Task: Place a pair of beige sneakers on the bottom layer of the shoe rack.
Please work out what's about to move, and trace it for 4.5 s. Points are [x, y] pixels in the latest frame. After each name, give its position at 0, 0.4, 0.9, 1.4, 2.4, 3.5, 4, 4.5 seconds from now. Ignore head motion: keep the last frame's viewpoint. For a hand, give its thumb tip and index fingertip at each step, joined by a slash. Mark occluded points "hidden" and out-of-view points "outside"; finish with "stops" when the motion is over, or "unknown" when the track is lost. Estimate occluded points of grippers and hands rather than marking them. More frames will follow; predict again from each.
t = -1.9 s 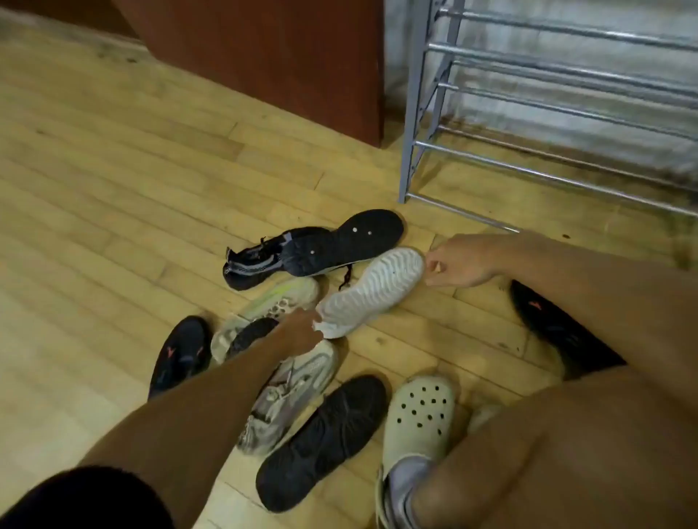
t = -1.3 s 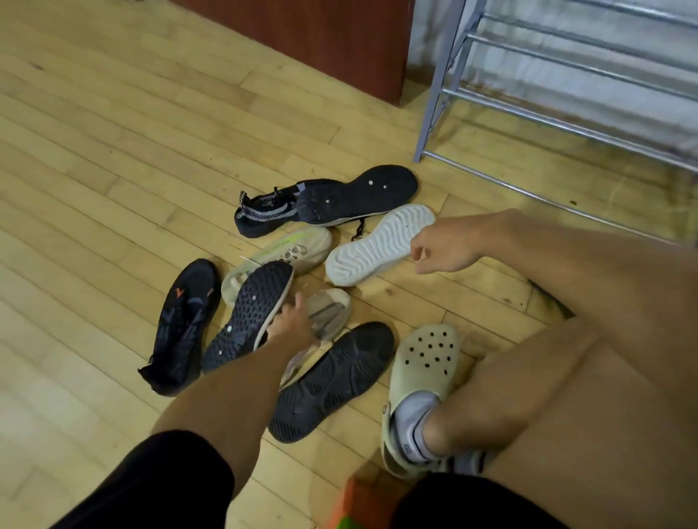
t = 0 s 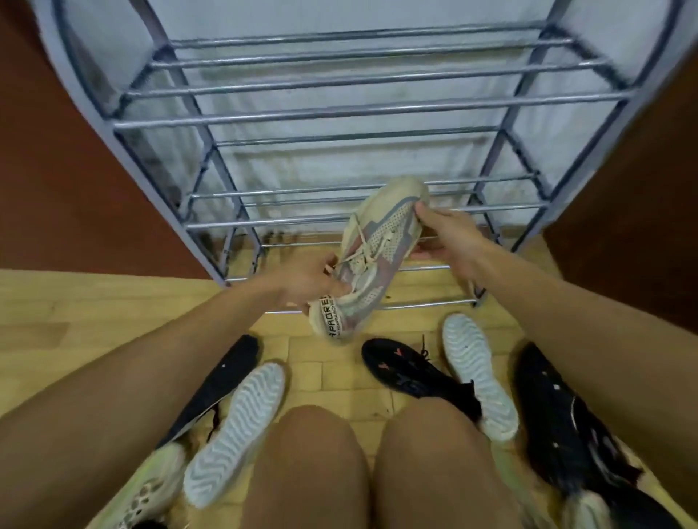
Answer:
beige sneaker: [369, 256] [483, 309] [607, 504] outside [395, 332] [281, 340] [283, 276] [282, 268]
beige sneaker: [587, 510] [587, 510] [587, 510] outside [573, 223] [343, 334] [324, 274] [318, 269]
left hand: [352, 289]/[349, 274] [458, 342]/[458, 314] [559, 522]/[564, 495] outside [385, 356]/[389, 354] [273, 345]/[267, 353] [274, 281]/[274, 284] [267, 278]/[271, 284]
right hand: [411, 207]/[404, 220] [538, 356]/[529, 356] outside outside [685, 422]/[654, 374] [367, 361]/[367, 358] [328, 297]/[331, 297] [315, 290]/[321, 295]

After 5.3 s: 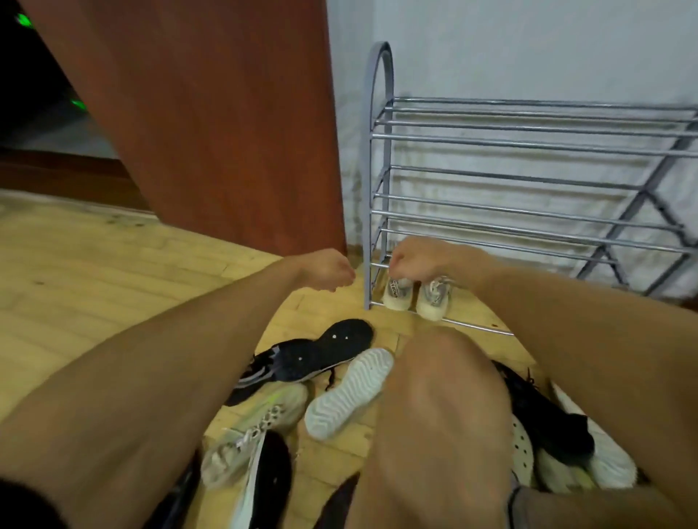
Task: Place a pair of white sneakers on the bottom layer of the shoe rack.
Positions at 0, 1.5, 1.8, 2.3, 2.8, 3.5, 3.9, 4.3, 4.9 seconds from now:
white sneaker with black sole: [262, 480] [257, 500] [286, 430] [359, 324] [680, 172] outside [610, 470] [577, 442] [570, 441]
white platform shoe: [602, 449] [602, 449] [602, 449] [602, 449] [602, 449] [602, 449] [602, 449] [545, 402] [539, 407]
left hand: [353, 277]/[355, 279] [273, 493]/[258, 475] [313, 411]/[301, 402] [351, 333]/[330, 299] [517, 248]/[483, 226] outside/[695, 448] [582, 503]/[567, 487] [551, 468]/[552, 461] [557, 473]/[544, 462]
right hand: [390, 273]/[397, 277] [343, 430]/[346, 427] [299, 372]/[314, 379] [396, 268]/[389, 265] [615, 139]/[579, 165] outside outside [617, 467]/[637, 467] [595, 461]/[612, 461]

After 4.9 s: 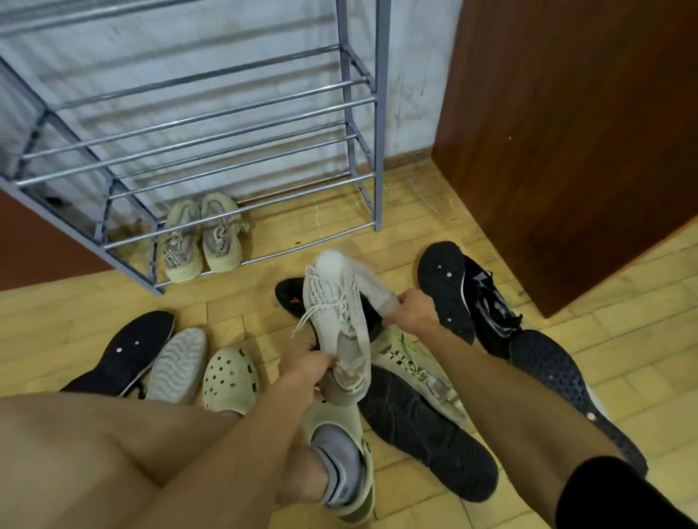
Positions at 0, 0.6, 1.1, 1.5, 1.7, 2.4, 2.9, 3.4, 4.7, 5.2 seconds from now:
white sneaker with black sole: [337, 327] [362, 342] [352, 349] [376, 355] [375, 355] [381, 332] [341, 319] [366, 318] [458, 375] [465, 386]
white sneaker with black sole: [573, 395] [573, 395] [573, 395] [573, 395] [573, 395] [573, 395] [573, 395] [573, 395] [589, 425] [568, 472]
white platform shoe: [373, 289] [418, 348] [418, 346] [430, 350] [467, 342] [460, 354] stops
black sneaker with green marks: [445, 286] [445, 286] [445, 286] [445, 286] [445, 286] [445, 286] [440, 272] [439, 282] [398, 287] [398, 287]
left hand: [340, 360]/[334, 355] [371, 373]/[353, 367] [353, 379]/[341, 373] [371, 384]/[363, 379] [373, 385]/[361, 380] [374, 363]/[369, 358] [340, 350]/[333, 344] [365, 352]/[360, 341] [439, 402]/[421, 380] [447, 422]/[432, 400]
right hand: [383, 322]/[397, 314] [433, 388]/[444, 403] [436, 376]/[448, 388] [448, 384]/[456, 384] [498, 379]/[504, 383] [470, 298]/[471, 305] [446, 304]/[478, 295] [454, 316]/[467, 318] [591, 450]/[607, 431] [554, 486]/[537, 474]

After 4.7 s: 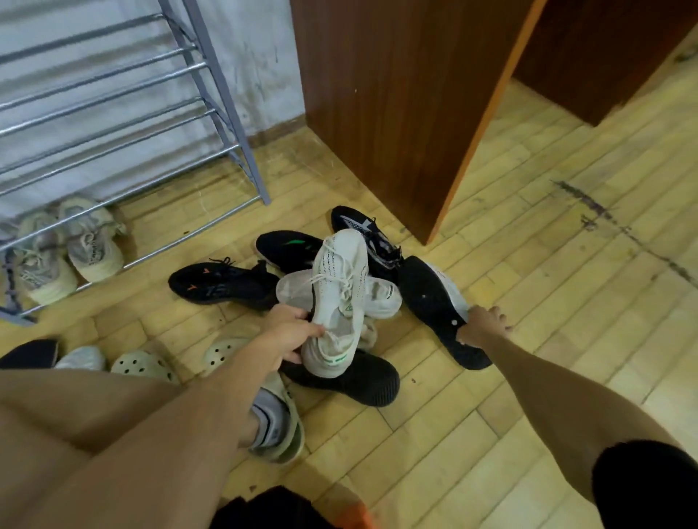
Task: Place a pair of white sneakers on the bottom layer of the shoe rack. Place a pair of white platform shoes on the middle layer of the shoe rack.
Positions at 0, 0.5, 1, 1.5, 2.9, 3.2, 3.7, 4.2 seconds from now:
white sneaker with black sole: [336, 302] [337, 304] [333, 326] [320, 287] [190, 193] stops
white sneaker with black sole: [442, 310] [412, 338] [408, 345] [390, 296] [216, 173] [220, 175] [223, 185] [223, 185]
white platform shoe: [371, 297] [371, 297] [371, 297] [371, 297] [371, 297] [371, 297] [371, 297] [345, 289]
left hand: [326, 329]/[313, 318] [333, 342]/[322, 331] [320, 361]/[309, 347] [322, 336]/[306, 323] [177, 198]/[175, 197] [191, 210]/[182, 209] [225, 240]/[234, 242] [296, 333]/[296, 319]
right hand: [462, 335]/[473, 317] [436, 369]/[425, 366] [431, 401]/[438, 376] [432, 345]/[428, 330] [225, 188]/[235, 190] [248, 201]/[255, 196] [294, 251]/[296, 242] [376, 312]/[380, 291]

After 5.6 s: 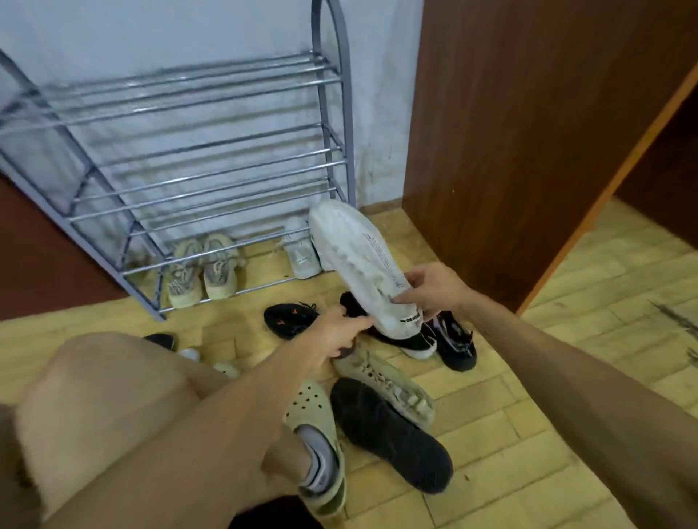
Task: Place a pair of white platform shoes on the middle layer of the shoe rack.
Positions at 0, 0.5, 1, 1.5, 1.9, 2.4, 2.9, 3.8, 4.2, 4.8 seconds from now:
white platform shoe: [365, 267] [136, 72] outside [141, 339] [183, 362] [200, 361] [174, 365] [174, 391] [174, 389] [177, 294]
white platform shoe: [189, 354] [189, 354] [189, 354] [189, 354] [157, 418] [174, 415] [140, 430] [150, 474] [124, 468] [134, 320]
left hand: [376, 316]/[363, 320] [149, 167]/[143, 148] outside [60, 413]/[70, 406] [120, 438]/[121, 423] [151, 447]/[130, 454] [107, 485]/[90, 460] [125, 515]/outside [94, 511]/[69, 528] [119, 352]/[113, 364]
right hand: [392, 301]/[395, 292] [161, 142]/[160, 122] outside [104, 360]/[128, 347] [166, 377]/[179, 374] [186, 383]/[201, 373] [160, 393]/[176, 385] [171, 407]/[186, 395] [165, 405]/[185, 392] [182, 313]/[188, 309]

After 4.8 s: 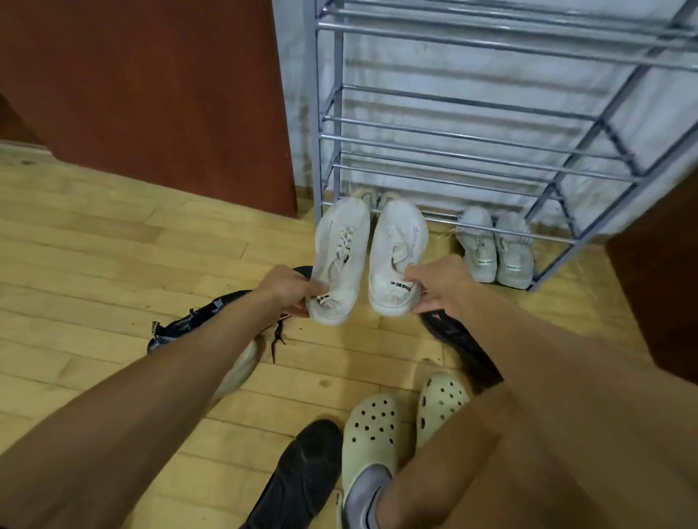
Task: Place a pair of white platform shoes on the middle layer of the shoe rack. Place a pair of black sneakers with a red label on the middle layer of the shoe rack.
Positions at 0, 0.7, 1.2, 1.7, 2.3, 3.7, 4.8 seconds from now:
white platform shoe: [397, 256] [411, 181] [406, 181] [408, 176] stops
white platform shoe: [339, 260] [367, 182] [364, 182] [372, 169] stops
black sneaker with red label: [297, 477] [297, 477] [297, 477] [297, 477] [285, 516] [267, 440] [393, 146]
left hand: [329, 290]/[318, 298] [367, 183]/[352, 183] [352, 185]/[349, 185] [304, 327]/[305, 327] [282, 501]/[270, 482] [257, 484]/[239, 462] [344, 241]/[348, 210]
right hand: [402, 281]/[409, 280] [417, 192]/[418, 190] [413, 199]/[415, 199] [330, 287]/[335, 290] [313, 385]/[309, 378] [328, 381]/[306, 389] [373, 219]/[368, 206]

